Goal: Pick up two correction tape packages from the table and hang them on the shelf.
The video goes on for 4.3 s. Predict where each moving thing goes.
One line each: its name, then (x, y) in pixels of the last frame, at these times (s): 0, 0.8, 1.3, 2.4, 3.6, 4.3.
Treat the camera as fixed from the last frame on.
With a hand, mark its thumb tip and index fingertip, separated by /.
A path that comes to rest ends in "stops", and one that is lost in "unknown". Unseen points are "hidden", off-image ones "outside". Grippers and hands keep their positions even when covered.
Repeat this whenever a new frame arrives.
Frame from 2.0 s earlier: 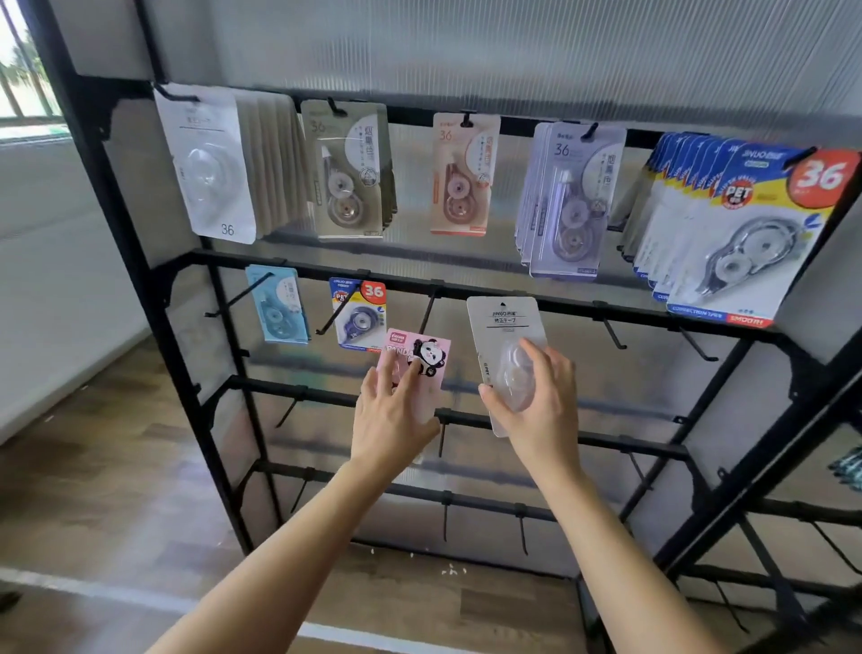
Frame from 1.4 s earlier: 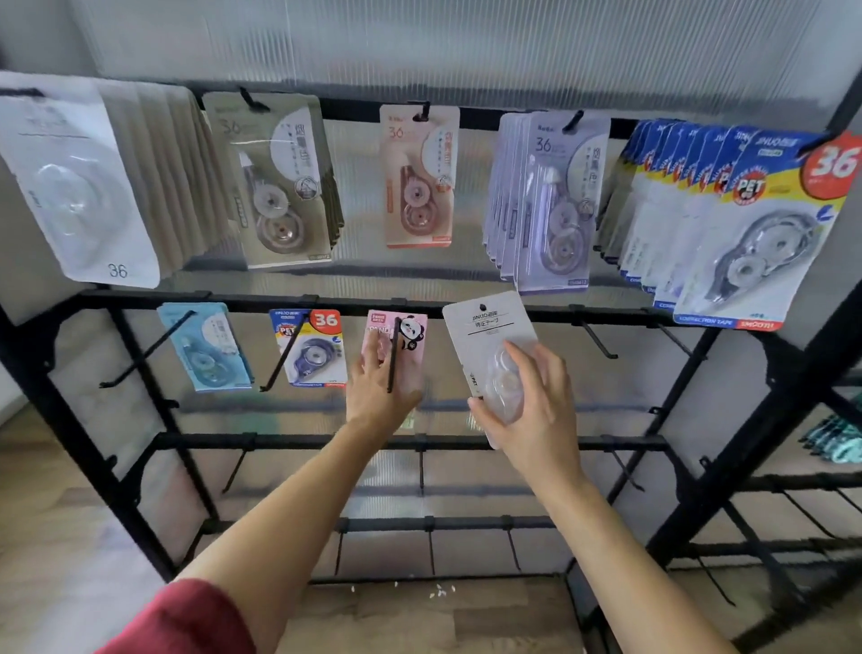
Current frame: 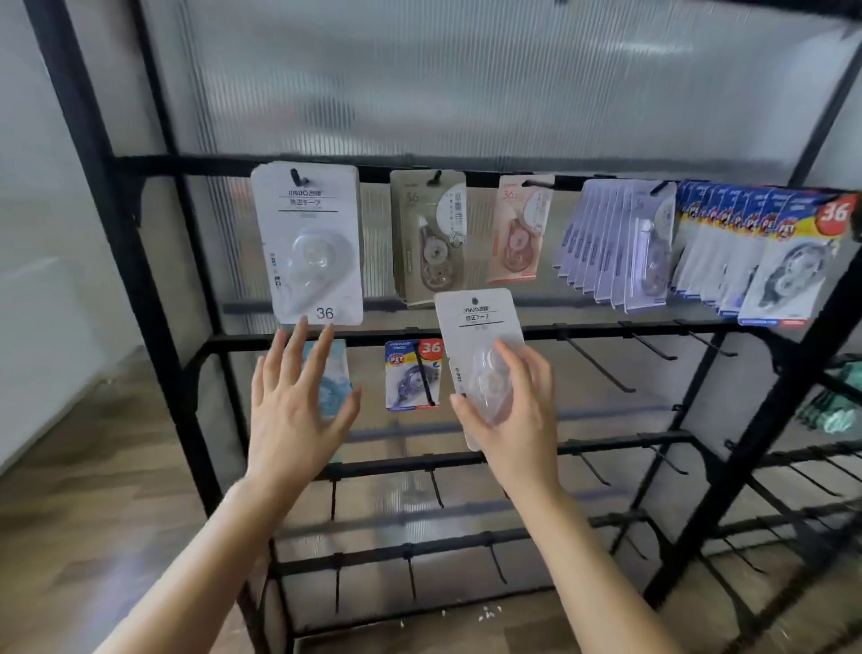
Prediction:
white correction tape package: (482, 361) (310, 248) (302, 251) (304, 260) hidden hidden
left hand: (356, 385)/(329, 327) (276, 364)/(246, 304) (269, 355)/(240, 292) (246, 618)/(200, 537) unknown
right hand: (455, 396)/(492, 348) (284, 295)/(336, 234) (269, 296)/(320, 238) (315, 632)/(330, 520) unknown

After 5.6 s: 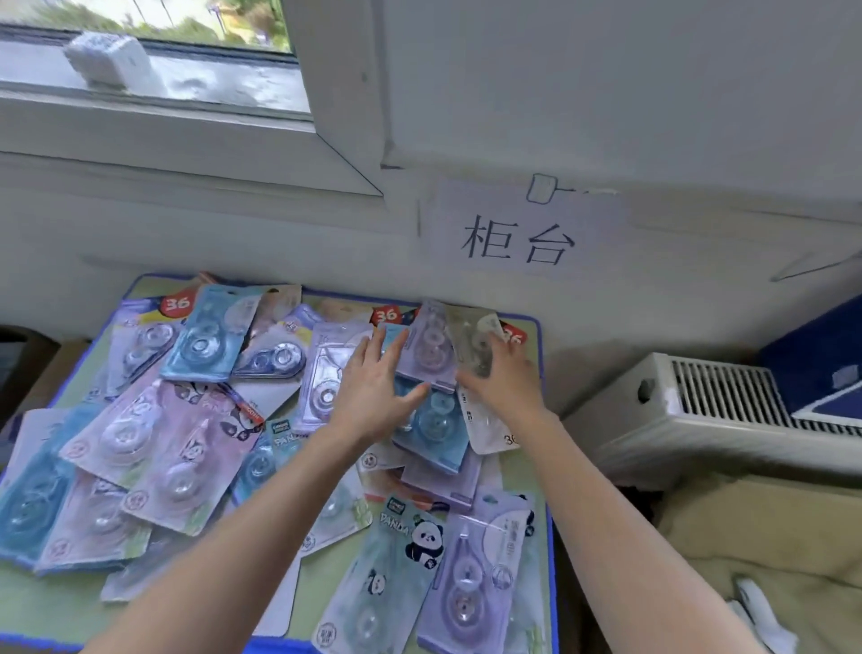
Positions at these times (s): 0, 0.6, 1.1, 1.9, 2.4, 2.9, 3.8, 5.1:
purple correction tape package: (431, 345) (447, 338) (440, 345) outside outside hidden hidden hidden
olive-gray correction tape package: (478, 345) (517, 350) (526, 362) outside hidden hidden hidden hidden
left hand: (427, 376)/(400, 321) (471, 373)/(441, 317) (452, 379)/(434, 325) outside/(428, 649) outside unknown
right hand: (454, 372)/(487, 331) (499, 378)/(529, 334) (499, 397)/(540, 351) outside unknown

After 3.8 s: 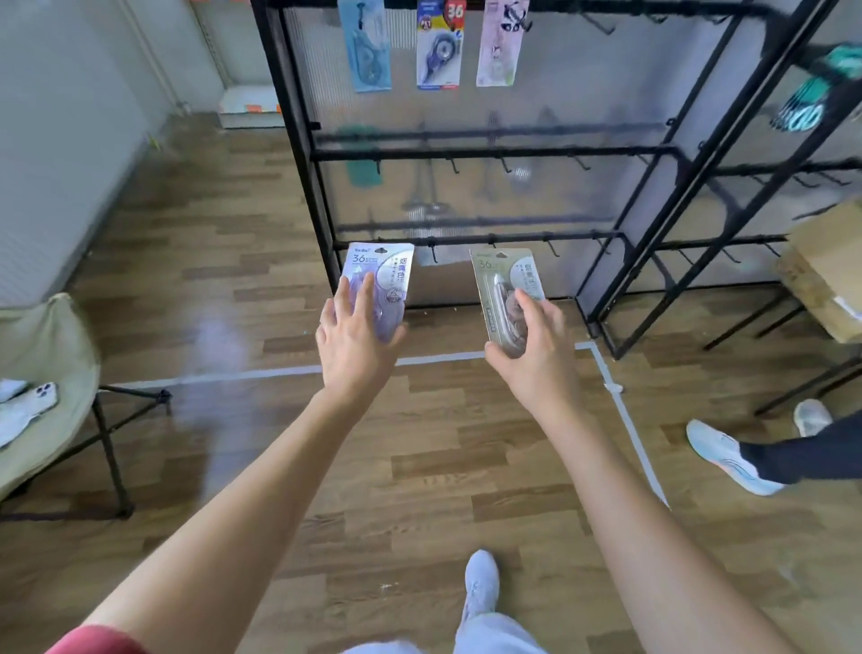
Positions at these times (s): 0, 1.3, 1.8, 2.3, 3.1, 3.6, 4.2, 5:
purple correction tape package: (376, 290) outside outside outside outside outside outside outside
olive-gray correction tape package: (509, 299) outside outside outside outside stops
left hand: (401, 321)/(365, 269) outside outside outside outside outside outside outside
right hand: (489, 342)/(518, 290) outside outside outside outside outside (684, 6)/outside (674, 29)/outside

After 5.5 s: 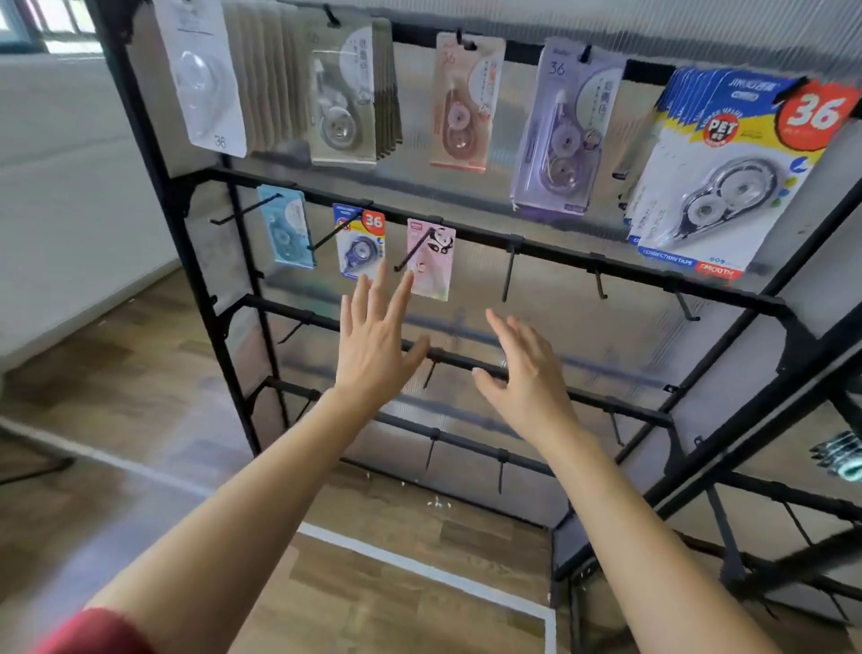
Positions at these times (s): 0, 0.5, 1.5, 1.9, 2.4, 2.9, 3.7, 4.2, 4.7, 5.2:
left hand: (426, 333)/(407, 267) (164, 534)/(132, 464) unknown
right hand: (474, 365)/(490, 307) (217, 543)/(235, 464) outside unknown

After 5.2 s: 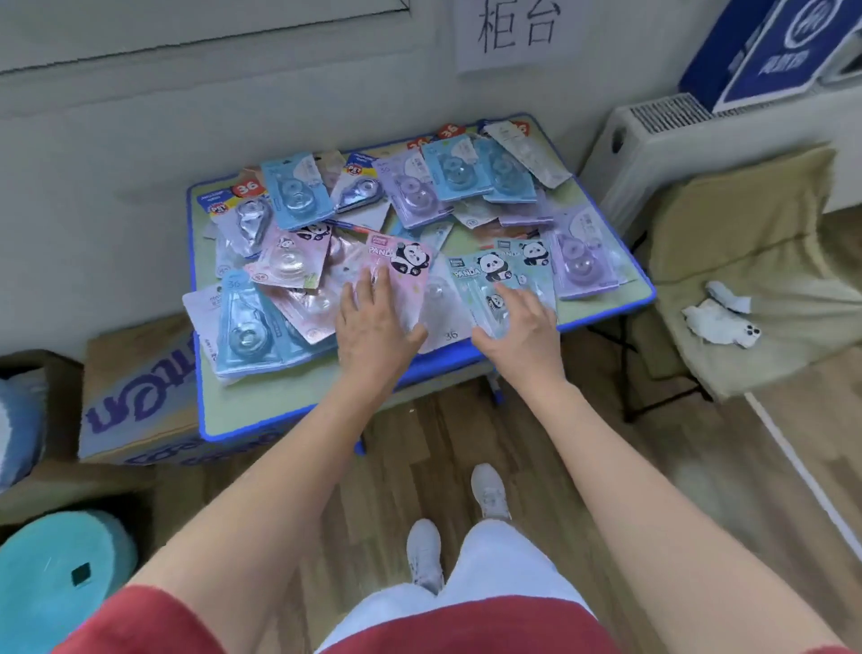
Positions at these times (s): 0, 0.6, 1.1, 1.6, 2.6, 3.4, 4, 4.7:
pink panda correction tape package: (395, 281) (680, 503) outside outside hidden hidden hidden hidden
teal panda correction tape package: (488, 289) (820, 647) outside hidden hidden hidden hidden hidden
left hand: (419, 319)/(376, 260) (672, 567)/(681, 478) outside outside unknown
right hand: (474, 327)/(496, 283) outside/(829, 641) outside outside unknown

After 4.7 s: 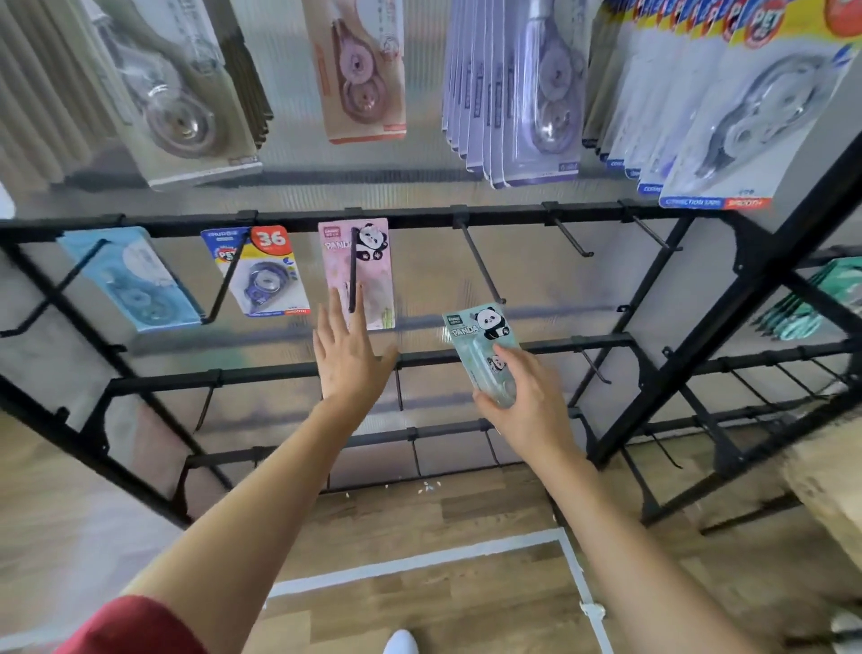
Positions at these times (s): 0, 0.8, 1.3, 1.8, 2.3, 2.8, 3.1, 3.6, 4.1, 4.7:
teal panda correction tape package: (483, 353) (542, 379) (524, 354) (479, 289) (463, 270) (473, 298) (473, 298) hidden hidden hidden
left hand: (393, 343)/(353, 283) (401, 368)/(353, 293) (398, 291)/(380, 237) (393, 303)/(384, 252) (395, 303)/(389, 244) (398, 478)/(369, 399) outside unknown
right hand: (475, 391)/(496, 345) (510, 409)/(534, 347) (497, 406)/(523, 355) (457, 335)/(484, 296) (454, 315)/(471, 262) (452, 504)/(457, 435) outside/(411, 646) outside unknown

